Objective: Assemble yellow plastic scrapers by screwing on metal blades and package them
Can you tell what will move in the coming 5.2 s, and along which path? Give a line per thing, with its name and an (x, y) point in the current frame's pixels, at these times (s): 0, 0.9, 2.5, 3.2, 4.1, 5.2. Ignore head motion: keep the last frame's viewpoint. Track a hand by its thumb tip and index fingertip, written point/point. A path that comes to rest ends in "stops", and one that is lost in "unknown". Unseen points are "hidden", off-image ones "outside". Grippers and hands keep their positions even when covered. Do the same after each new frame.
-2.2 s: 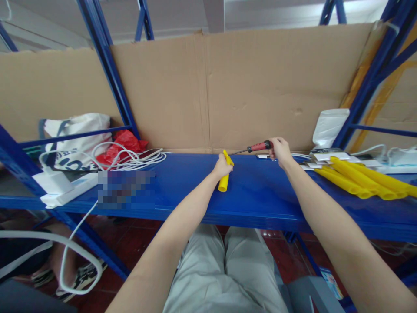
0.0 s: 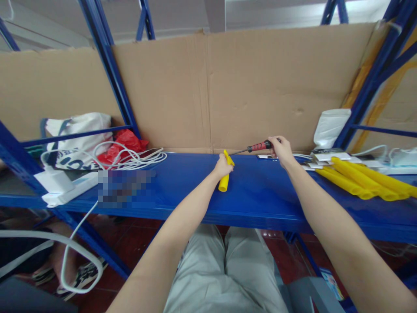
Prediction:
red and black screwdriver: (258, 147) (259, 147) hidden (243, 171) stops
left hand: (232, 169)/(228, 158) (232, 169)/(229, 158) (233, 169)/(231, 157) (237, 169)/(239, 158) (241, 172)/(243, 160) (236, 167)/(237, 156)

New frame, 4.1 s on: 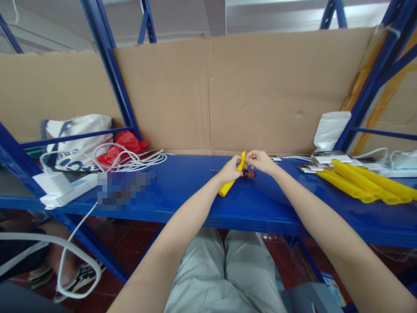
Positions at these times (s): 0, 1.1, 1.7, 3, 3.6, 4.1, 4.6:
left hand: (242, 174)/(243, 162) (236, 169)/(237, 158) (237, 169)/(238, 157) (243, 161)/(246, 154) (242, 161)/(246, 155) (240, 160)/(243, 153) (235, 163)/(235, 155)
right hand: (245, 160)/(247, 160) (281, 166)/(278, 166) (279, 164)/(278, 165) (237, 152)/(235, 152) (237, 153)/(234, 152) (239, 155)/(239, 154) (273, 157)/(268, 156)

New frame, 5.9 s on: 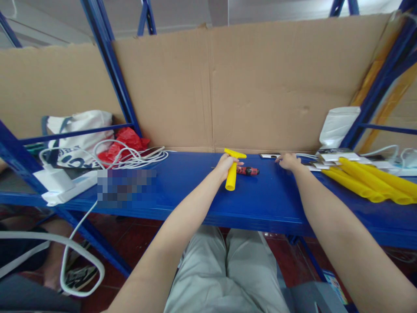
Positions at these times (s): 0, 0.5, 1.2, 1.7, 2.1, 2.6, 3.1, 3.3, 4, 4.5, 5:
thin metal blade: hidden hidden (251, 155) (287, 153) (288, 162) (289, 166) hidden hidden hidden hidden hidden
small yellow clamp plate: hidden hidden hidden hidden hidden hidden hidden hidden (266, 158) (271, 166) (267, 163)
left hand: (238, 161)/(239, 153) (243, 167)/(243, 155) (248, 172)/(250, 161) (246, 171)/(249, 161) (247, 172)/(248, 161) (247, 172)/(248, 162) (247, 172)/(249, 162) (246, 172)/(249, 161) (241, 164)/(240, 155) stops
right hand: (280, 163)/(273, 161) (277, 152)/(272, 151) (253, 160)/(255, 161) (287, 153)/(285, 151) (289, 161)/(296, 160) (284, 161)/(287, 161) (287, 163)/(284, 160) (273, 157)/(269, 157) (269, 157)/(266, 156) (273, 166)/(266, 164) (270, 166)/(263, 166)

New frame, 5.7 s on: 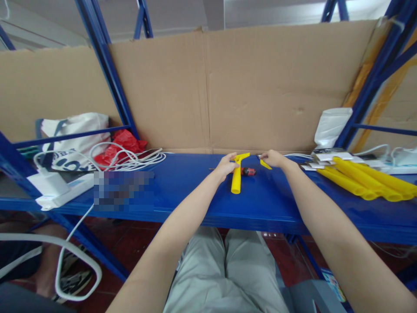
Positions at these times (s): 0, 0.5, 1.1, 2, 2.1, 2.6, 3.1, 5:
yellow plastic scraper handle: (237, 172) (237, 167) (250, 155) (254, 162) stops
left hand: (238, 166)/(238, 152) (236, 158)/(228, 151) (235, 160)/(234, 154) (232, 161)/(234, 156) (232, 161)/(235, 156) (232, 161)/(234, 155) (233, 161)/(234, 155) (235, 162)/(239, 155)
right hand: (265, 160)/(257, 160) (237, 166)/(233, 158) (250, 155)/(247, 155) (252, 167)/(253, 159) (252, 169)/(253, 159) (251, 166)/(252, 159) (253, 165)/(252, 158) (289, 147)/(290, 148)

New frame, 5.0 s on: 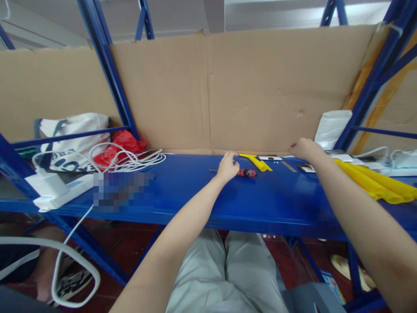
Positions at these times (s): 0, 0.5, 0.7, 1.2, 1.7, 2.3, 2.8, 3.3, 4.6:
yellow plastic scraper with blade: (354, 172) (346, 167) (345, 166) (325, 148) (262, 153) (251, 157) (247, 157) (243, 161) (229, 166)
black and white packaging card: (336, 156) (330, 158) (330, 158) (312, 140) (251, 144) (244, 153) (239, 149) (239, 152) (268, 153)
left hand: (236, 163)/(240, 156) (234, 163)/(238, 156) (234, 163)/(238, 156) (238, 164)/(240, 154) (244, 161)/(238, 150) (241, 154)/(241, 154) (237, 150)/(240, 153) (222, 143)/(229, 145) (229, 160)/(223, 153)
right hand: (290, 149)/(291, 150) (337, 165)/(342, 162) (340, 166)/(343, 162) (321, 151)/(323, 148) (259, 155)/(258, 149) (250, 161)/(250, 150) (244, 159)/(244, 145) (247, 152)/(250, 156) (274, 150)/(273, 149)

